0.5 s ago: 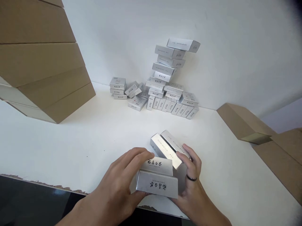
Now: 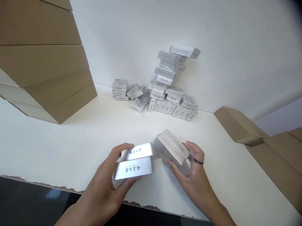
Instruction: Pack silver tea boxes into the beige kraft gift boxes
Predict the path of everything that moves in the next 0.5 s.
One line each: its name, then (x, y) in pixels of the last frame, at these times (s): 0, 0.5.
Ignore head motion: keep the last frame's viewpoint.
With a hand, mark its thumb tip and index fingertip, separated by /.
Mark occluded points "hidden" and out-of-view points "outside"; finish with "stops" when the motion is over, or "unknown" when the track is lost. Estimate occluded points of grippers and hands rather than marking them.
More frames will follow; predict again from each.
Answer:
silver tea box: (134, 169) (125, 164)
left hand: (138, 167)/(131, 147) (123, 169)/(117, 149)
right hand: (170, 160)/(185, 142) (177, 154)/(191, 143)

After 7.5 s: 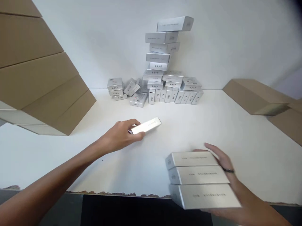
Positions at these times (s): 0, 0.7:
silver tea box: (146, 127) (175, 136)
left hand: (146, 134)/(141, 132) (172, 216)/(171, 136)

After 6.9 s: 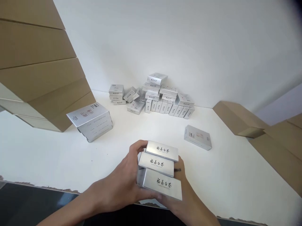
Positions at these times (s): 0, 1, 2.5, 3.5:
stack of three silver tea boxes: (160, 168) (157, 176) (155, 169) (164, 187)
silver tea box: (198, 137) (198, 137) (193, 138) (163, 158)
left hand: (161, 200)/(149, 145) (147, 165)/(156, 150) (156, 192)/(145, 144) outside/(158, 147)
right hand: (152, 189)/(161, 156) (167, 207)/(181, 198) (193, 146)/(193, 125) (170, 154)/(159, 146)

